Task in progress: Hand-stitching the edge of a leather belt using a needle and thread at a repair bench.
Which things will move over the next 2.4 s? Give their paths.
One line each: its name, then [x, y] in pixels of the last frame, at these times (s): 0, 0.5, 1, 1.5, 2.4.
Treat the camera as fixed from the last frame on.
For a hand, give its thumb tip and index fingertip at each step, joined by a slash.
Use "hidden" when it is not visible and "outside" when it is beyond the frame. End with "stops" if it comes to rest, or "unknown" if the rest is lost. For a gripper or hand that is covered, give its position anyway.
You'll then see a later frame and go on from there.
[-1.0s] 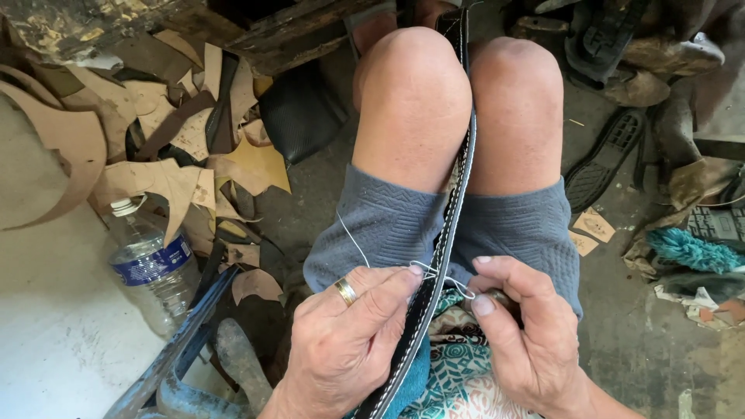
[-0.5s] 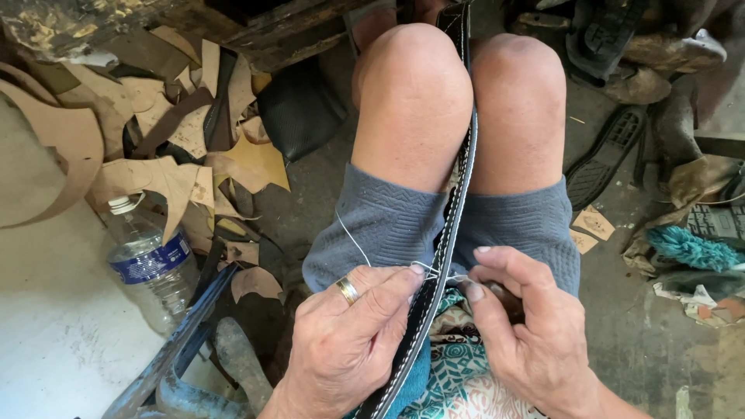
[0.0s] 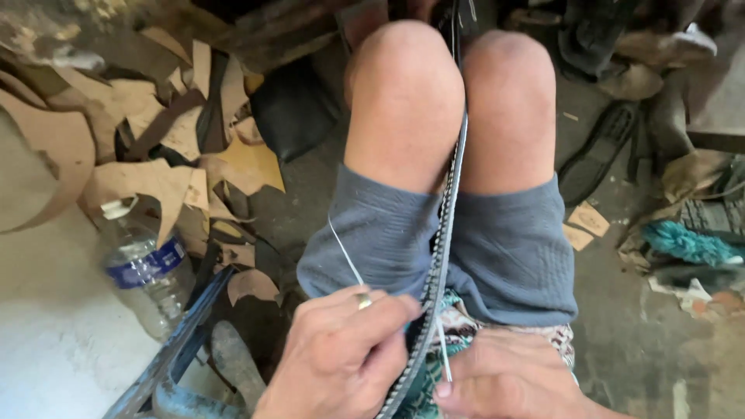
black leather belt with white stitching: [443, 239] [432, 233] [442, 235] [439, 234] [421, 220]
needle with white thread: [443, 347] [409, 272] [420, 275] [418, 274] [392, 262]
left hand: [392, 315]/[410, 313] [383, 351]/[392, 271] [392, 321]/[404, 277] [393, 322]/[408, 276] [380, 320]/[399, 276]
right hand: [447, 396]/[445, 396] [435, 290]/[426, 278] [447, 281]/[434, 281] [444, 281]/[432, 275] [421, 290]/[410, 275]

